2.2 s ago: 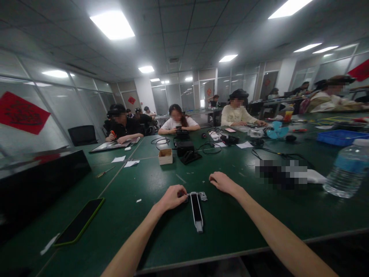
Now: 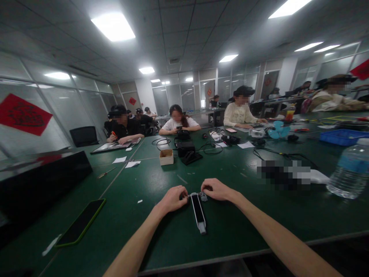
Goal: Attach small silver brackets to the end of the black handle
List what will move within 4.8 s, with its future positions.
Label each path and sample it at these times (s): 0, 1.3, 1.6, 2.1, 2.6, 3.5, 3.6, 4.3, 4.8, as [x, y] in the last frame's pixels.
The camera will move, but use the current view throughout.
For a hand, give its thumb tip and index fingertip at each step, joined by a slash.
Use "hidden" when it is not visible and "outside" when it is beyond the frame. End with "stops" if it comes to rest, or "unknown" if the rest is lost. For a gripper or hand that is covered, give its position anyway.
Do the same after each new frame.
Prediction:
left hand: [187, 198]/[187, 198] [185, 196]/[186, 196] [187, 192]/[188, 189] [191, 190]/[192, 189] [184, 198]/[184, 197] [187, 198]/[186, 197] [187, 198]/[186, 198] [184, 195]/[186, 198] [183, 193]/[186, 196]
right hand: [204, 191]/[202, 193] [206, 184]/[205, 184] [201, 183]/[200, 185] [192, 187]/[192, 192] [201, 189]/[202, 191] [202, 195]/[203, 195] stops

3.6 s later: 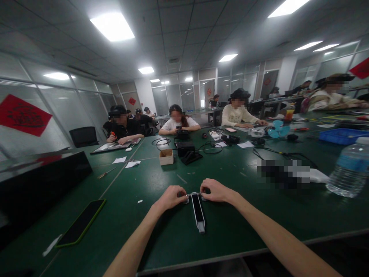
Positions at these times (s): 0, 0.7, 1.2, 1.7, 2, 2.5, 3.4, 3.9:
black handle with silver rim: [198, 211] [198, 211] [198, 211] [197, 211] [198, 211] [197, 211] [225, 182] [240, 170]
small silver bracket: [187, 200] [186, 199] [186, 199] [186, 200] [186, 200] [185, 200] [211, 174] [227, 160]
left hand: [187, 198]/[186, 198] [183, 195]/[186, 198] [183, 193]/[186, 196] [184, 194]/[186, 196] [183, 193]/[186, 196] [183, 193]/[185, 196] [179, 195]/[181, 196] [182, 197]/[185, 197]
right hand: [201, 195]/[202, 194] [201, 195]/[202, 194] [201, 195]/[202, 194] [201, 195]/[202, 194] [201, 194]/[202, 194] [199, 191]/[199, 190] [219, 176]/[219, 172] [233, 160]/[232, 157]

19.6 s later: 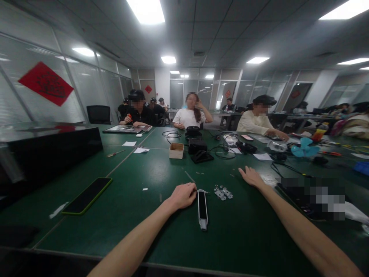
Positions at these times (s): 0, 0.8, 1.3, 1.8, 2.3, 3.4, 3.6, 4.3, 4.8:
right hand: [238, 169]/[243, 166] [231, 179]/[223, 174] [227, 176]/[225, 178] [234, 186]/[233, 187] [236, 185]/[235, 186] [213, 194]/[210, 193] stops

